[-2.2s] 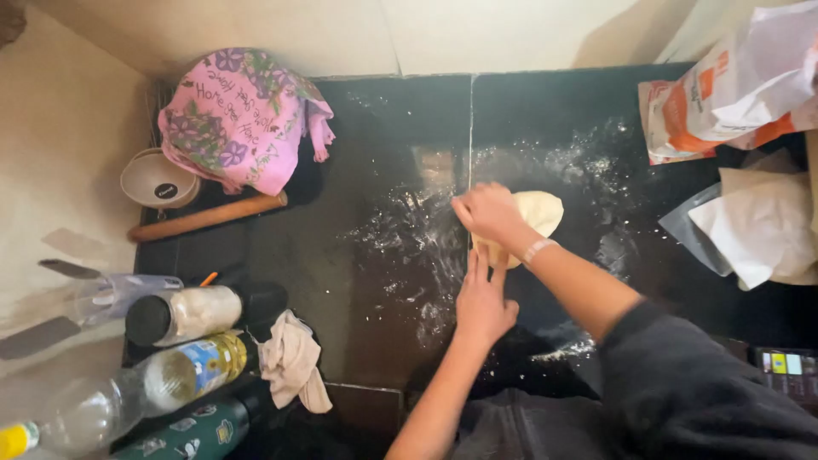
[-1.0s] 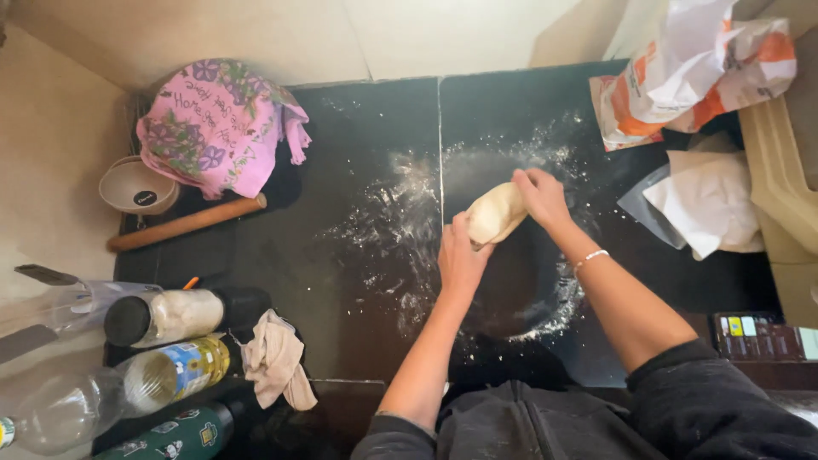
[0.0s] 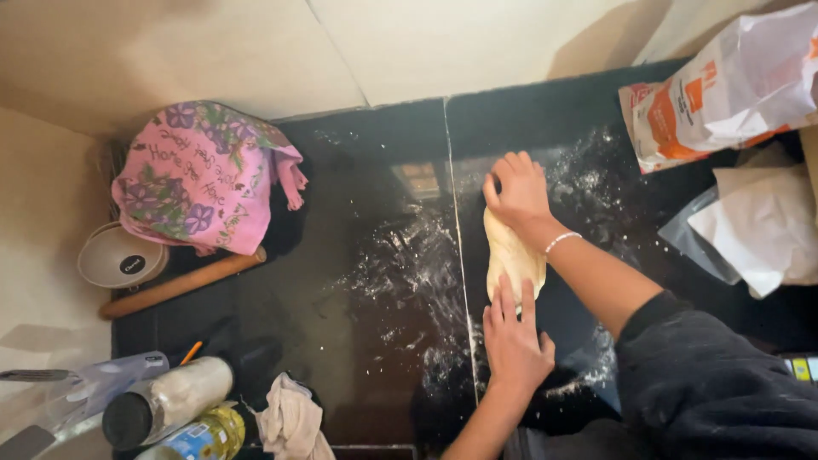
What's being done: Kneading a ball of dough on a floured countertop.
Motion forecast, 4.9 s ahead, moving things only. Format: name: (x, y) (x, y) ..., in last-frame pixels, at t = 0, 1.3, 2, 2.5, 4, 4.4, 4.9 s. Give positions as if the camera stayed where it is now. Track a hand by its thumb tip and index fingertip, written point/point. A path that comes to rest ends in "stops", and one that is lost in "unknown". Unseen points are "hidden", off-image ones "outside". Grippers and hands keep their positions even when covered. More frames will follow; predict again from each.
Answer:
pale ball of dough: (515, 245) (513, 257) (507, 239) (518, 270) (512, 262) stops
left hand: (542, 335)/(526, 282) (532, 339)/(529, 283) (530, 341)/(522, 283) (534, 359)/(530, 304) (534, 354)/(527, 300) (533, 364)/(526, 303) (506, 335)/(496, 299)
right hand: (489, 180)/(496, 181) (481, 216)/(503, 226) (483, 165)/(496, 172) (497, 268)/(513, 280) (490, 245)/(508, 257) (484, 256)/(502, 268) (481, 245)/(486, 238)

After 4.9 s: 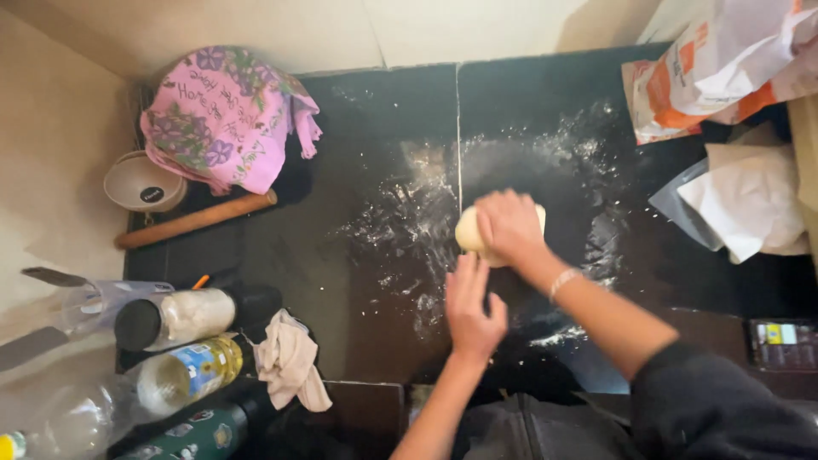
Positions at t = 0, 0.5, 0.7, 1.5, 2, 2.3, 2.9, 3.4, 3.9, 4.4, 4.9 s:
pale ball of dough: (498, 230) (537, 282) (537, 262) (519, 246) (533, 253) (534, 267) (537, 224) (534, 226) (500, 261) (523, 220) (529, 237)
left hand: (494, 296)/(486, 259) (517, 268)/(516, 265) (548, 239)/(546, 264) (555, 226)/(547, 212) (588, 219)/(555, 239) (568, 268)/(548, 233) (582, 206)/(558, 207) (553, 157)/(535, 168) (540, 235)/(529, 249) (587, 189)/(573, 168) (549, 184)/(535, 213)
right hand: (476, 213)/(482, 209) (571, 280)/(572, 260) (557, 244)/(536, 228) (616, 239)/(603, 230) (558, 272)/(572, 258) (551, 277)/(563, 272) (583, 257)/(603, 211) (539, 257)/(565, 244) (511, 294)/(526, 266) (551, 273)/(573, 246) (523, 275)/(533, 273)

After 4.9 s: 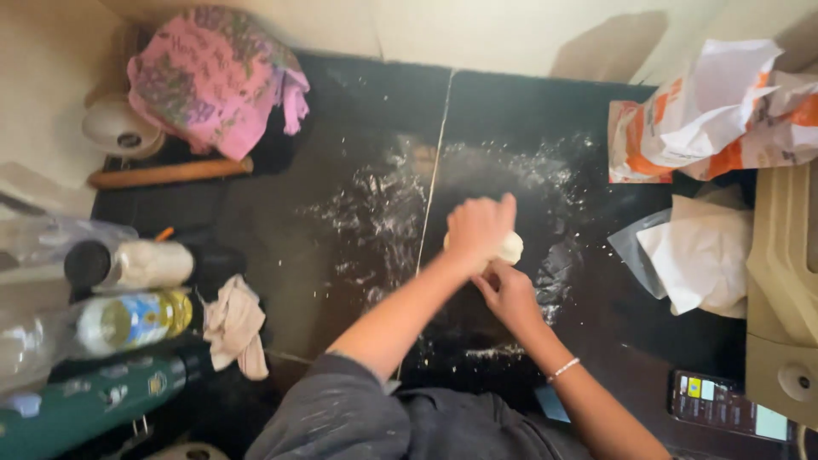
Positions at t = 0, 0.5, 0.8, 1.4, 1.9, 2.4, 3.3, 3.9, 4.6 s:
pale ball of dough: (487, 247) (475, 242) (488, 223) (465, 257) (469, 232) (476, 220) (477, 224) (472, 261) (489, 223)
left hand: (513, 199)/(498, 224) (516, 223)/(502, 227) (540, 204)/(522, 190) (488, 217)/(471, 237) (497, 200)/(484, 196) (499, 151)/(492, 184) (527, 185)/(508, 187) (498, 228)/(484, 251) (524, 142)/(529, 173)
right hand: (475, 282)/(485, 282) (513, 275)/(536, 255) (508, 248)/(528, 238) (470, 292)/(475, 290) (497, 270)/(522, 262) (480, 261)/(499, 252) (489, 267)/(518, 224) (472, 293)/(502, 290) (498, 260)/(523, 237)

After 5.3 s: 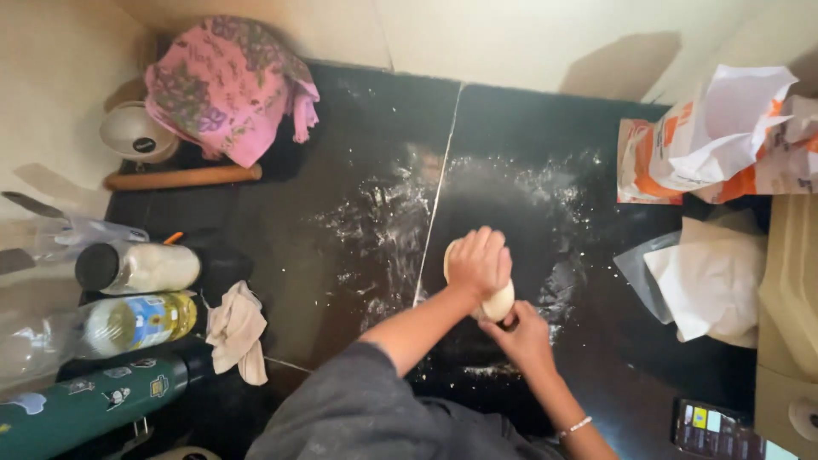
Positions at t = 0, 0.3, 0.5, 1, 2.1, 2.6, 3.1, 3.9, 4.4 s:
pale ball of dough: (483, 280) (495, 248) (496, 244) (494, 266) (487, 267) (482, 245) (488, 259) (502, 230) (499, 264)
left hand: (507, 247)/(499, 247) (533, 201)/(518, 196) (544, 171)/(523, 196) (518, 258)/(505, 274) (522, 219)/(502, 237) (523, 221)/(511, 214) (511, 193)/(506, 218) (548, 162)/(546, 197) (532, 223)/(516, 242)
right hand: (480, 327)/(510, 327) (487, 305)/(514, 290) (490, 295)/(505, 287) (477, 321)/(483, 315) (444, 332)/(446, 310) (508, 282)/(529, 262) (493, 294)/(509, 288) (524, 301)/(540, 283) (469, 322)/(476, 303)

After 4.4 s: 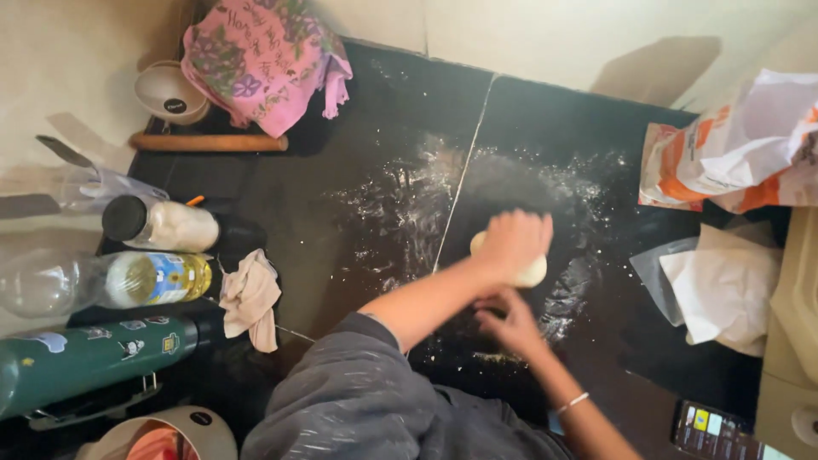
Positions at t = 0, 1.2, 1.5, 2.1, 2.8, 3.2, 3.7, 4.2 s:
pale ball of dough: (513, 259) (484, 262) (493, 256) (510, 251) (512, 237) (509, 256) (496, 298) (504, 240)
left hand: (550, 221)/(531, 240) (527, 238)/(508, 251) (539, 223)/(527, 225) (507, 203)/(498, 219) (534, 169)/(532, 189) (502, 192)/(502, 219) (499, 300)/(505, 265) (509, 203)/(508, 177)
right hand: (476, 315)/(484, 296) (477, 302)/(501, 295) (519, 305)/(539, 300) (509, 297)/(526, 285) (562, 268)/(576, 255) (550, 201)/(539, 228) (500, 307)/(503, 275) (521, 216)/(520, 215)

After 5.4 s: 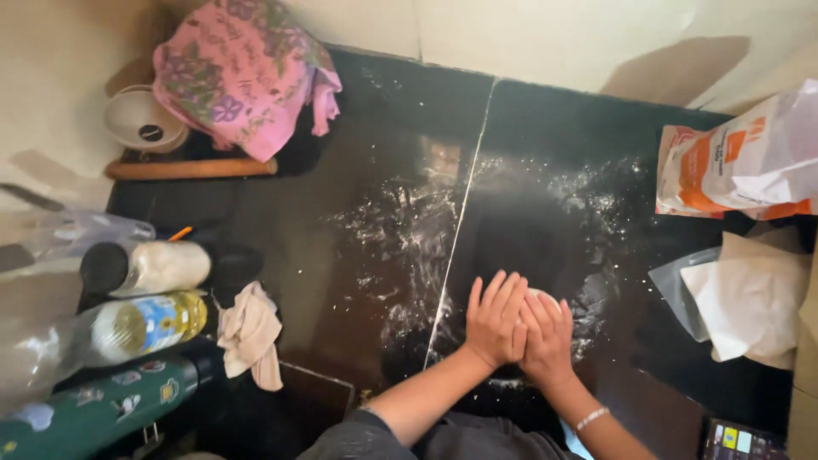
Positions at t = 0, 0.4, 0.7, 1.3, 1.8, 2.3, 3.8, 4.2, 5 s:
pale ball of dough: (529, 312) (522, 247) (519, 220) (521, 242) (524, 266) (529, 216) (523, 214) (519, 255) (527, 255)
left hand: (527, 321)/(523, 281) (513, 206)/(507, 169) (523, 154)/(526, 146) (539, 275)/(528, 249) (524, 267)/(527, 225) (530, 149)/(529, 130) (534, 155)/(524, 129) (541, 179)/(533, 221) (532, 247)/(530, 207)
right hand: (517, 326)/(520, 304) (530, 224)/(531, 200) (539, 183)/(542, 200) (541, 280)/(531, 251) (533, 268)/(535, 241) (558, 178)/(557, 193) (554, 184)/(551, 199) (572, 234)/(557, 236) (528, 255)/(538, 229)

